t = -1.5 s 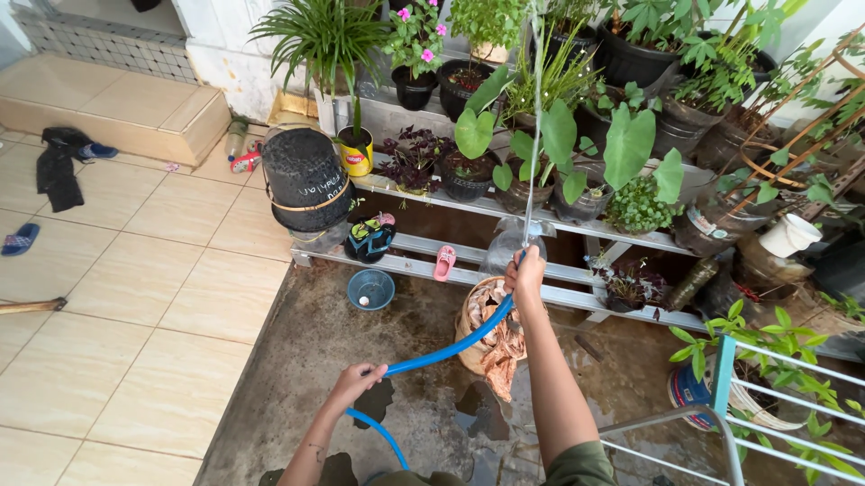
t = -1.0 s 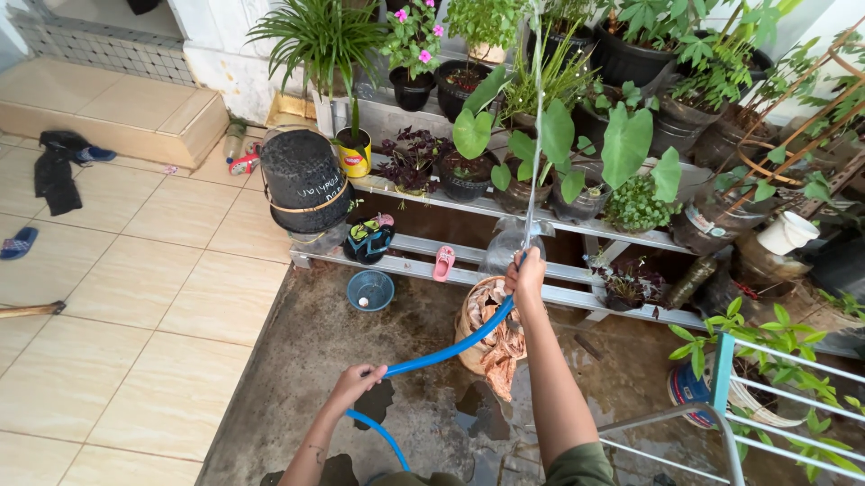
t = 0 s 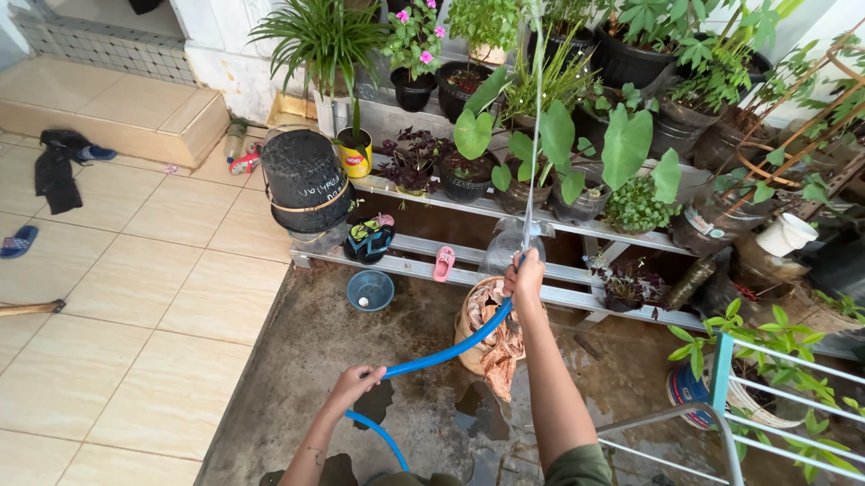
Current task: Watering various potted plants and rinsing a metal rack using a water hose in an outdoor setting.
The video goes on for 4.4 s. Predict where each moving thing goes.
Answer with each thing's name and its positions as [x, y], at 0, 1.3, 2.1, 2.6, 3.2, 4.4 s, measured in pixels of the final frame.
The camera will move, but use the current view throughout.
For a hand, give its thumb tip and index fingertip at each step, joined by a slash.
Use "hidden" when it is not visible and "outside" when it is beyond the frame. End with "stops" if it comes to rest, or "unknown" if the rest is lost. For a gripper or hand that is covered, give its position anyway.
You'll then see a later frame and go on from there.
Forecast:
blue water hose: [446, 354] [446, 357] [450, 360] [452, 364] [454, 373] [463, 378]
left hand: [386, 365]/[378, 384] [388, 367]/[380, 384] [392, 368]/[382, 386] [394, 368]/[385, 383] [394, 373]/[385, 388] [403, 377]/[392, 392]
right hand: [529, 250]/[518, 264] [526, 250]/[515, 266] [529, 255]/[520, 270] [543, 265]/[532, 279] [535, 273]/[526, 287] [557, 287]/[547, 299]

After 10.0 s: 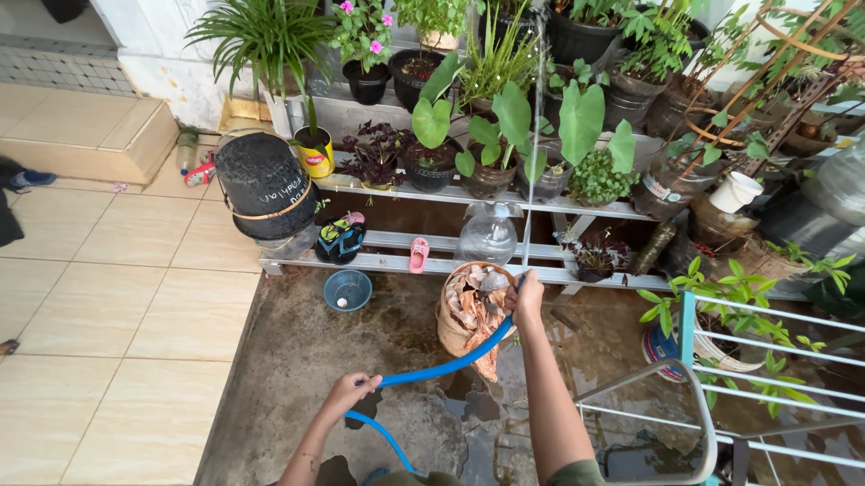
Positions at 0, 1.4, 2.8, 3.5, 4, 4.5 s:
right hand: [530, 269]/[518, 283] [529, 273]/[519, 286] [505, 269]/[497, 285] [504, 270]/[497, 286] [510, 276]/[503, 292] [513, 279]/[507, 295]

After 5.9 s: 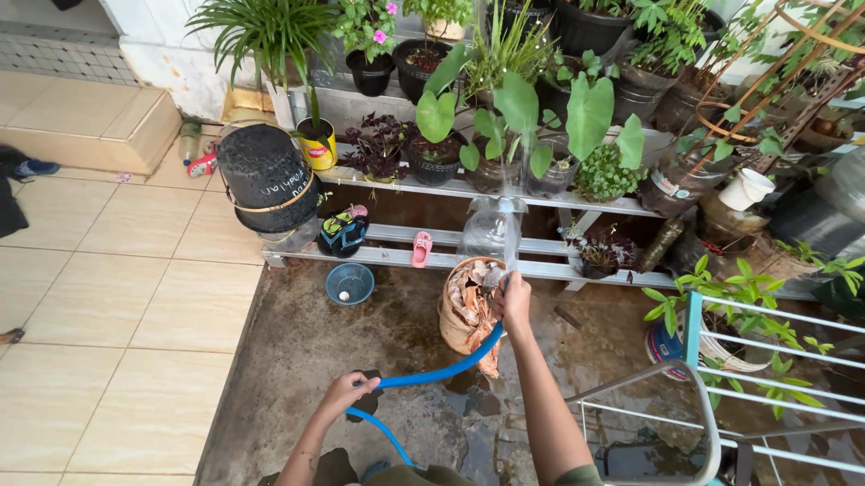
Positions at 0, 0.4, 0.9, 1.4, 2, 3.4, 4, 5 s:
blue water hose: [445, 374] [444, 375] [444, 379] [444, 386] [457, 387] [481, 357] [485, 355] [476, 385]
left hand: [383, 377]/[372, 390] [383, 379]/[371, 391] [382, 381]/[369, 393] [382, 385]/[370, 396] [393, 385]/[381, 394] [429, 362]/[417, 381] [462, 372]/[444, 388] [455, 400]/[438, 409]
right hand: [513, 273]/[504, 288] [512, 275]/[505, 289] [515, 279]/[507, 294] [511, 286]/[505, 300] [542, 295]/[534, 311] [575, 268]/[566, 283] [536, 279]/[526, 294] [510, 307]/[504, 322]

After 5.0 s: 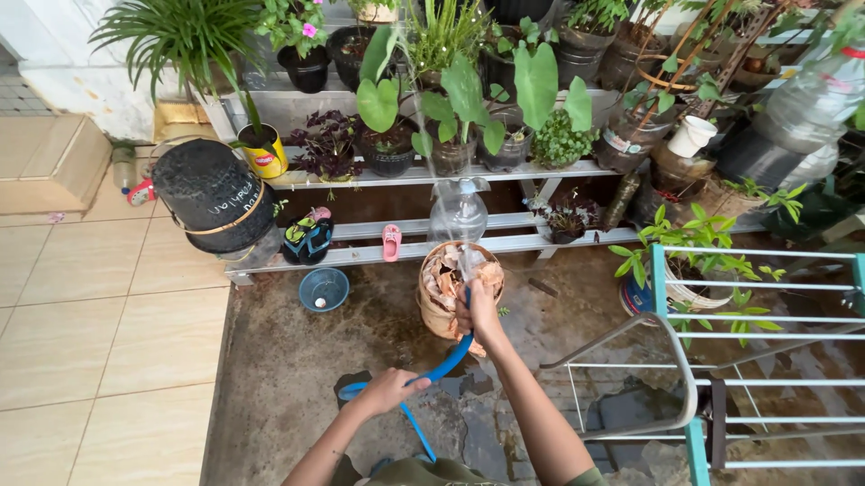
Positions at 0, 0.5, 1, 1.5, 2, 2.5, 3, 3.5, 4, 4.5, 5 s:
blue water hose: [449, 363] [456, 370] [451, 376] [459, 381] [474, 384] [486, 388] [486, 387] [486, 391] [496, 394] [477, 385] [458, 376]
left hand: [430, 381]/[417, 393] [438, 384]/[428, 389] [434, 390]/[418, 401] [439, 395]/[423, 404] [455, 396]/[430, 407] [464, 403]/[439, 412] [463, 400]/[442, 411] [463, 406]/[442, 414] [474, 404]/[451, 410] [456, 400]/[435, 408] [439, 392]/[418, 408]
right hand: [470, 282]/[466, 297] [506, 291]/[496, 307] [491, 292]/[483, 309] [509, 304]/[500, 318] [531, 315]/[522, 327] [526, 316]/[518, 329] [532, 318]/[523, 330] [527, 322]/[518, 334] [552, 328]/[539, 340] [505, 307]/[499, 325] [480, 296]/[476, 315]

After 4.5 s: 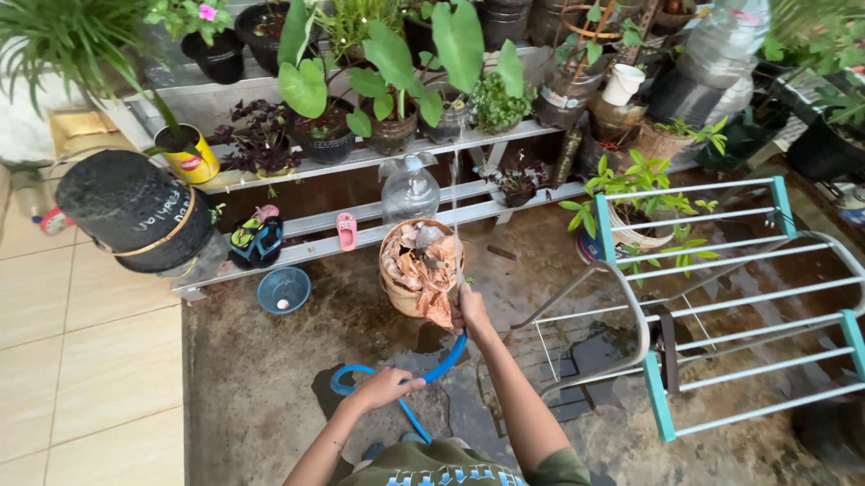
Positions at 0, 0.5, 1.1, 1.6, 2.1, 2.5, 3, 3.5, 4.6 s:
blue water hose: [445, 364] [425, 359] [426, 359] [424, 358] [428, 356] [428, 361] [421, 358] [418, 356] [437, 349]
left hand: [426, 383]/[407, 395] [408, 379]/[390, 398] [411, 378]/[396, 395] [409, 377]/[393, 396] [411, 376]/[396, 396] [413, 381]/[396, 402] [405, 378]/[389, 398] [400, 377]/[385, 398] [417, 367]/[402, 384]
right hand: [462, 283]/[459, 301] [436, 275]/[435, 296] [447, 272]/[439, 294] [449, 273]/[439, 293] [454, 277]/[447, 293] [447, 276]/[440, 296] [444, 273]/[435, 292] [437, 273]/[430, 293] [475, 277]/[466, 287]

